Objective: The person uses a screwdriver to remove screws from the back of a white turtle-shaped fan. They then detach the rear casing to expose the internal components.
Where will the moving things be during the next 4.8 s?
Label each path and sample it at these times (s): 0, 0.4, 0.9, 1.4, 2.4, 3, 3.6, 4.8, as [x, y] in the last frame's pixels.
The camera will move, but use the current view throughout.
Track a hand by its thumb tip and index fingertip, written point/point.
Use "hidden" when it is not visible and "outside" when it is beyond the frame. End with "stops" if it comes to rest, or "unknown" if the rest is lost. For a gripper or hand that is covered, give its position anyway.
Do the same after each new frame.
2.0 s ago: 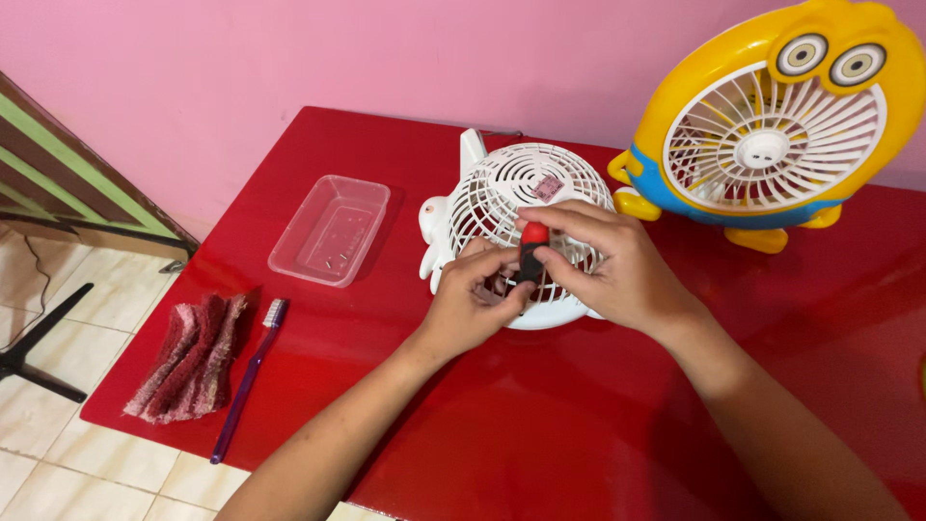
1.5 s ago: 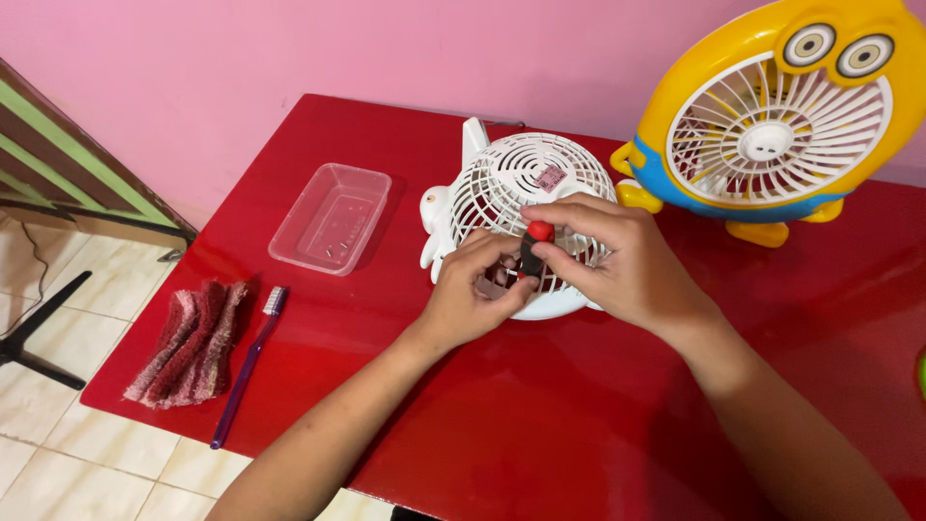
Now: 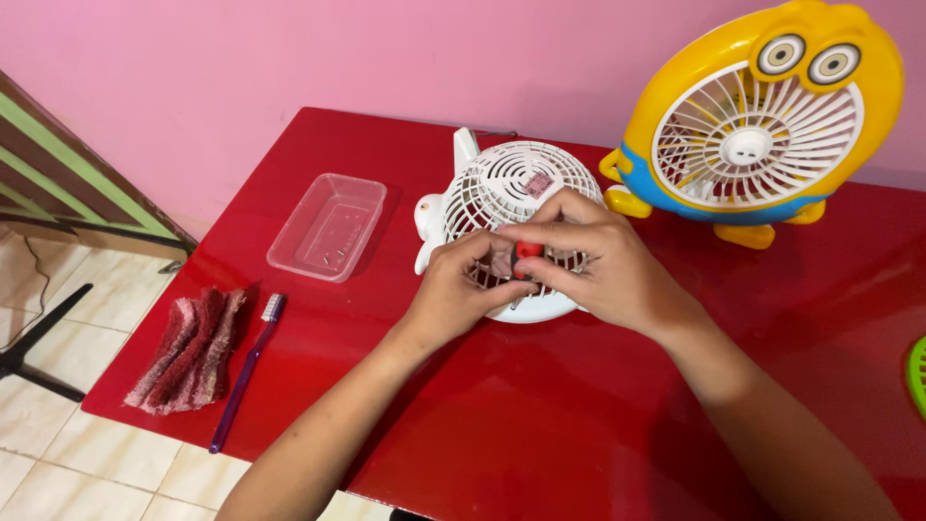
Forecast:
left hand: [529, 290]/[518, 259] [520, 295]/[514, 271] [521, 289]/[528, 264] [526, 294]/[517, 254] [526, 274]/[527, 237] [537, 282]/[525, 254] [542, 291]/[520, 266] [521, 293]/[505, 272]
right hand: [523, 272]/[503, 231] [522, 283]/[500, 238] [530, 268]/[501, 219] [514, 275]/[509, 223] [536, 247]/[519, 208] [530, 262]/[518, 224] [524, 269]/[510, 224] [530, 266]/[507, 207]

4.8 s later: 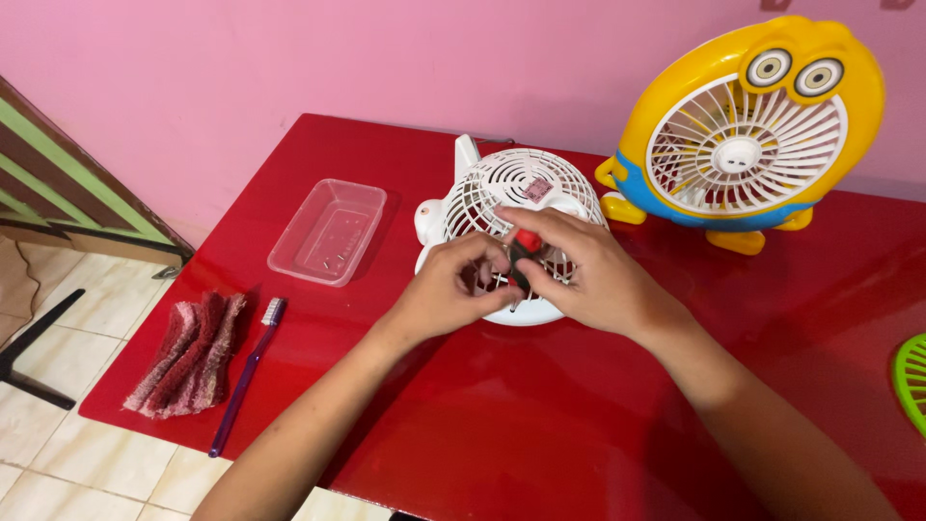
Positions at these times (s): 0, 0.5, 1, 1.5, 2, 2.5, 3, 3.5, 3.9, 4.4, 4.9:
red and black screwdriver: [522, 262] [531, 262] [547, 246] [492, 240] [476, 238] [478, 240] [475, 243] [476, 247] [469, 248] [470, 247] [463, 259]
white turtle-shaped fan: [521, 233] [524, 234] [522, 240] [538, 245] stops
left hand: [513, 297]/[497, 276] [425, 267]/[416, 247] [433, 271]/[424, 260] [451, 305]/[448, 289] [444, 275]/[456, 250] [455, 275]/[466, 257] [466, 278]/[480, 253] [477, 276]/[481, 260] [475, 277]/[477, 249] [478, 276]/[466, 269] [469, 283]/[474, 261]
right hand: [521, 271]/[499, 213] [525, 276]/[505, 212] [547, 261]/[527, 198] [487, 258]/[480, 188] [475, 252]/[458, 191] [474, 251]/[456, 185] [473, 255]/[451, 196] [464, 241]/[456, 196] [463, 244]/[456, 206] [455, 246]/[449, 214] [463, 258]/[446, 221]

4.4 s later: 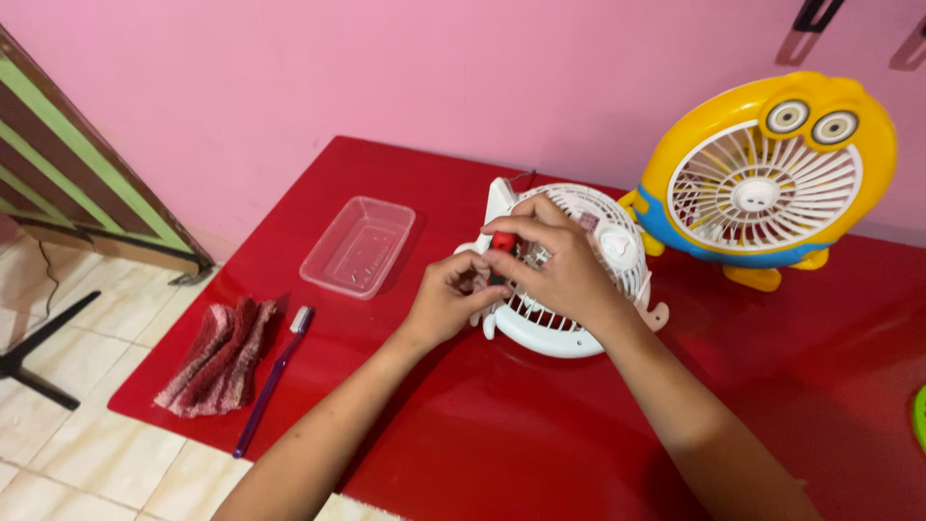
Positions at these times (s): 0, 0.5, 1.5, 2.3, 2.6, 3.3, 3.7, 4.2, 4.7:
left hand: [505, 289]/[493, 282] [497, 295]/[503, 274] [512, 295]/[489, 284] [514, 299]/[483, 288] [496, 290]/[503, 270] [496, 296]/[501, 276] [493, 291]/[498, 270] [496, 329]/[470, 285] [495, 341]/[461, 327]
right hand: [489, 258]/[486, 229] [498, 270]/[483, 235] [502, 274]/[485, 245] [496, 272]/[488, 231] [510, 271]/[488, 230] [514, 267]/[484, 229] [509, 270]/[483, 215] [513, 263]/[495, 211] [512, 266]/[491, 220]

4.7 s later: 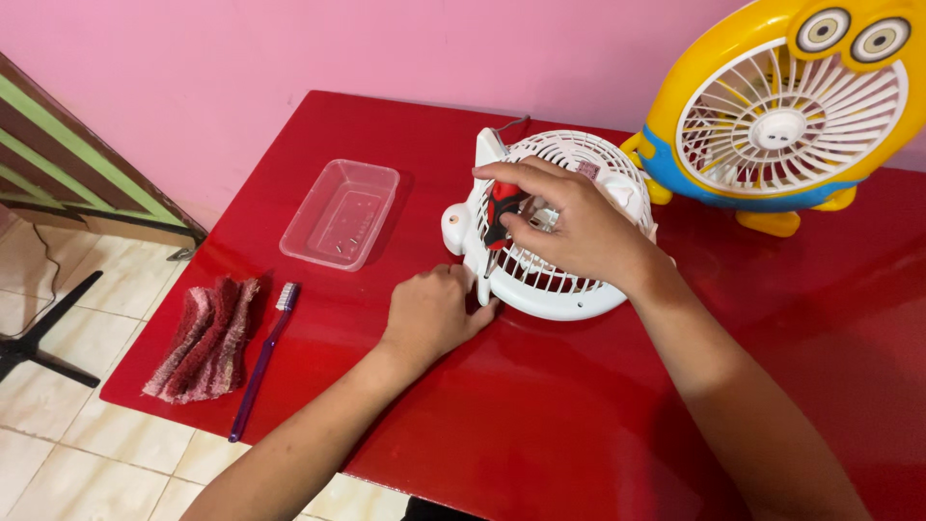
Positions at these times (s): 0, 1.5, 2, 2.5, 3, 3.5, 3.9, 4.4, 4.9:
red and black screwdriver: [501, 217] [487, 218] [486, 223] [491, 225] [496, 223] [492, 221] [495, 223] [488, 221] [481, 219]
right hand: [503, 226]/[476, 176] [479, 224]/[467, 173] [477, 228]/[468, 188] [500, 229]/[474, 190] [508, 228]/[472, 179] [499, 230]/[467, 170] [501, 228]/[472, 188] [474, 231]/[460, 186] [478, 230]/[454, 174]

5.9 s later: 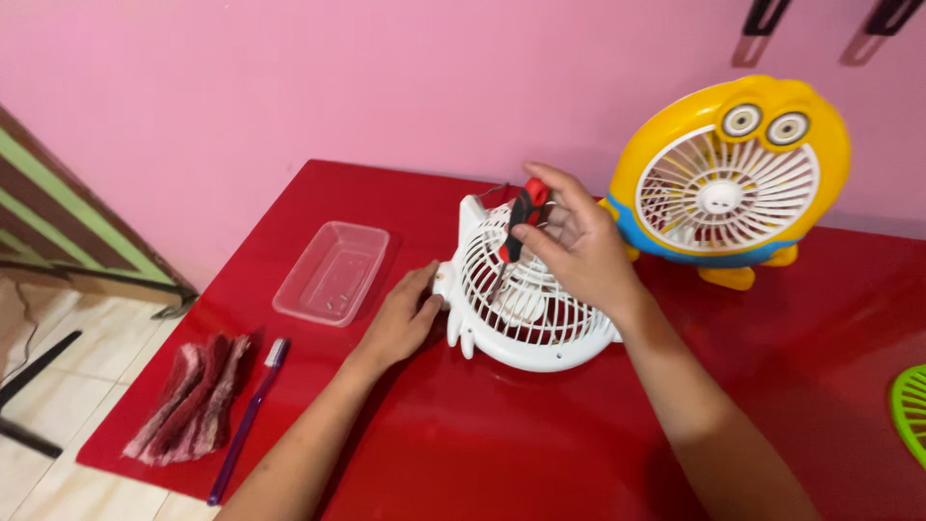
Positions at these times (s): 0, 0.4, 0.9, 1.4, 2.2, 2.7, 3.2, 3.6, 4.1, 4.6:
red and black screwdriver: [522, 224] [492, 240] [471, 268] [470, 265] [471, 265] [471, 264] [472, 266] [470, 275] [470, 264] [475, 272]
white turtle-shaped fan: [535, 284] [563, 290] stops
left hand: [440, 290]/[437, 249] [464, 320]/[462, 307] [454, 295]/[466, 281] [465, 295]/[473, 263] [479, 292]/[462, 281] [474, 289]/[470, 272] [484, 296]/[463, 270] [478, 296]/[475, 275] [476, 293]/[480, 273] [495, 295]/[467, 275]
right hand: [517, 226]/[527, 156] [488, 251]/[487, 187] [466, 277]/[456, 224] [473, 269]/[454, 220] [460, 278]/[458, 227] [466, 270]/[453, 235] [471, 268]/[453, 227] [463, 264]/[448, 235] [473, 258]/[465, 234] [460, 257]/[453, 234]

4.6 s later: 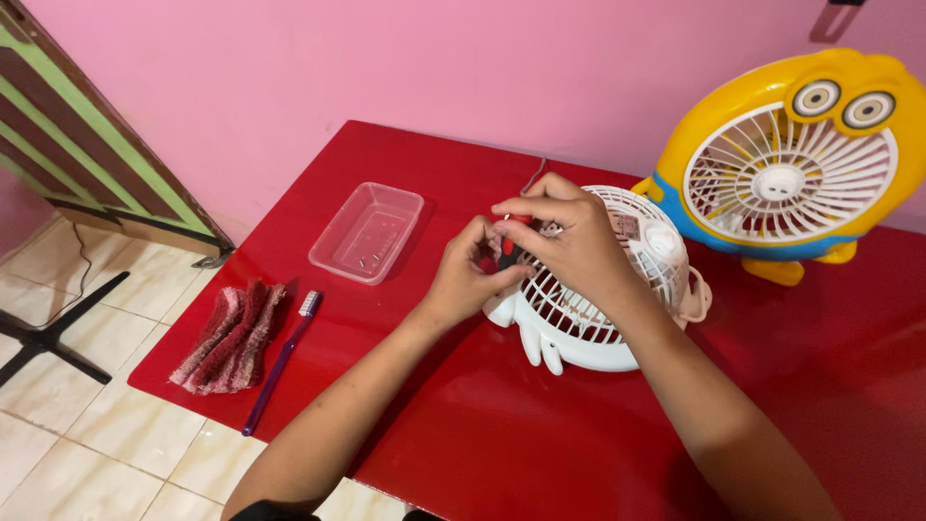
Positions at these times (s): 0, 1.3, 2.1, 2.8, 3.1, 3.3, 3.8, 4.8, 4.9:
left hand: [528, 272]/[502, 250] [509, 268]/[490, 240] [523, 268]/[492, 254] [512, 271]/[482, 254] [498, 277]/[507, 254] [504, 273]/[494, 260] [503, 268]/[502, 247] [514, 265]/[514, 236] [505, 264]/[520, 238]
right hand: [499, 229]/[495, 205] [504, 240]/[486, 202] [500, 232]/[498, 206] [492, 233]/[480, 201] [511, 235]/[490, 206] [516, 240]/[483, 209] [503, 234]/[487, 196] [511, 240]/[496, 209] [515, 243]/[493, 202]

